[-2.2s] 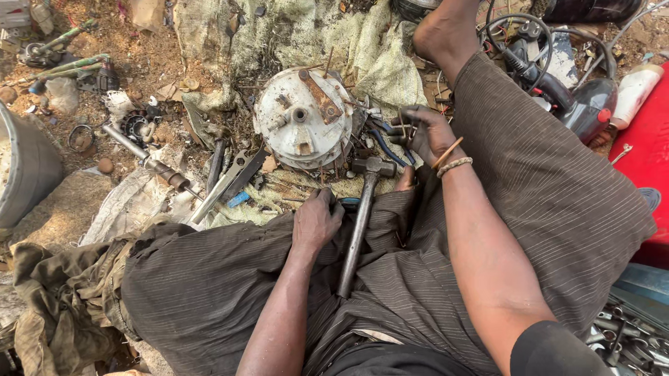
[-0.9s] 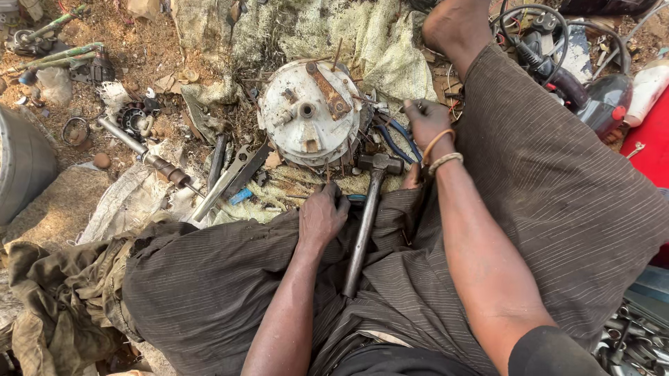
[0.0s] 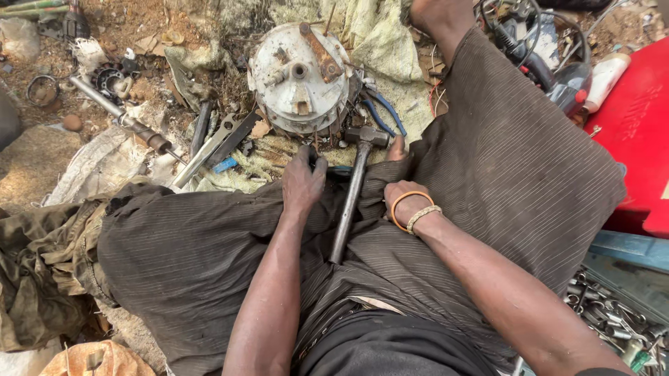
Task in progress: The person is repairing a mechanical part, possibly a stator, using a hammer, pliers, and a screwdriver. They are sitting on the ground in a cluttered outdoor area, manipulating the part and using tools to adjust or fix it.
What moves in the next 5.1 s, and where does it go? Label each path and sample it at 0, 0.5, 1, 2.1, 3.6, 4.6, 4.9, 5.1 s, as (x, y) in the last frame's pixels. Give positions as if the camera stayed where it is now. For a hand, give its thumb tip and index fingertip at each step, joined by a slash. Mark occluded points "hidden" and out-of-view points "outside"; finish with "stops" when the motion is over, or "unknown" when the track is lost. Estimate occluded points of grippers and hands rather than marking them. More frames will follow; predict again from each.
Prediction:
left hand: (322, 156)/(313, 156) (323, 156)/(315, 156) (346, 139)/(355, 145) outside (270, 133)/(253, 129) (259, 149)/(236, 150) (242, 170)/(222, 173) (261, 157)/(250, 160)
right hand: (388, 218)/(397, 205) (391, 204)/(398, 193) (383, 136)/(376, 135) (336, 162)/(339, 157) (336, 162)/(339, 154) (376, 138)/(379, 132) (398, 140)/(398, 137) (396, 131)/(396, 128)

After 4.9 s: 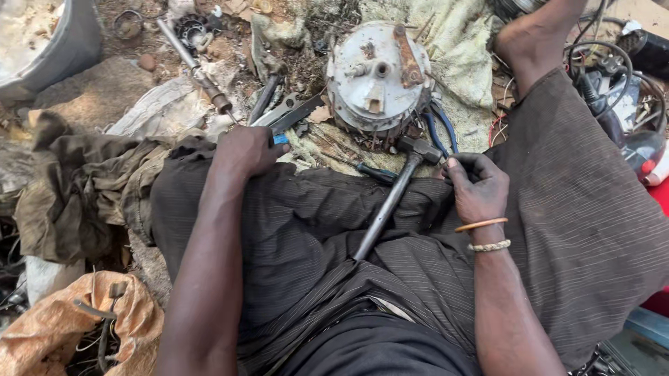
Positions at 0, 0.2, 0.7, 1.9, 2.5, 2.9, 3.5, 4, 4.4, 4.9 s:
steel-handled hammer: (398, 188) (398, 188) (398, 188) (405, 190) (423, 184) (609, 182) (583, 189) (496, 156) (435, 172) (420, 177)
left hand: (290, 151)/(268, 149) (312, 144)/(300, 144) (314, 142)/(303, 139) (405, 83)/(418, 74) (394, 46)/(371, 29) (419, 41)/(400, 29) (422, 48)/(407, 34) (416, 34)/(386, 14) (418, 40)/(396, 20) (423, 50)/(405, 25)
right hand: (451, 163)/(451, 160) (451, 153)/(451, 150) (488, 153)/(492, 150) (392, 184)/(392, 188) (412, 176)/(408, 177) (513, 179)/(550, 163) (478, 177)/(493, 180) (448, 179)/(467, 175) (404, 183)/(417, 180) (396, 184)/(412, 175)

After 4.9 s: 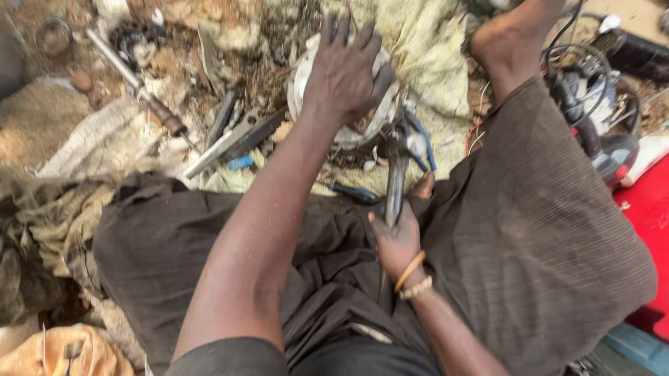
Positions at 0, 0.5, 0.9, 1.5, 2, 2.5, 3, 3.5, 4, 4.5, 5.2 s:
steel-handled hammer: (394, 198) (577, 226) (570, 221) (567, 213) (477, 192) (444, 200) (502, 204) (438, 192) (407, 199) (429, 187) (408, 196)
left hand: (392, 59)/(373, 28) (366, 58)/(334, 27) (374, 61)/(354, 26) (379, 59)/(363, 26) (379, 63)/(368, 29) (392, 120)/(392, 102) (364, 51)/(330, 19) (377, 60)/(356, 26) (377, 59)/(359, 28) (365, 59)/(351, 28) (368, 62)/(371, 31)
right hand: (370, 204)/(387, 193) (479, 197)/(494, 206) (470, 206)/(488, 212) (485, 208)/(505, 215) (432, 206)/(445, 205) (414, 205)/(425, 208) (447, 213)/(463, 216) (403, 206)/(417, 208) (380, 206)/(392, 209) (397, 189)/(409, 196) (379, 201)/(391, 204)

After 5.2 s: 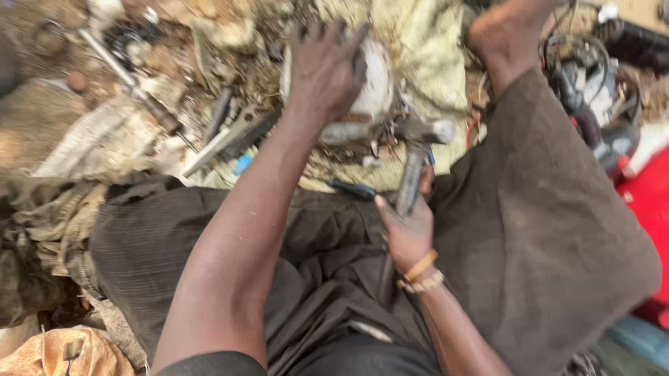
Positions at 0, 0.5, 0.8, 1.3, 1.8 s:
steel-handled hammer: (408, 191) (390, 192) (521, 203) (432, 196) (422, 223)
left hand: (365, 55)/(368, 23) (372, 54)/(374, 29) (375, 50)/(380, 27) (383, 57)/(387, 30) (384, 57)/(388, 30)
right hand: (378, 197)/(391, 199) (371, 199)/(382, 203) (448, 217)/(468, 215) (397, 217)/(411, 217) (389, 233)/(402, 235)

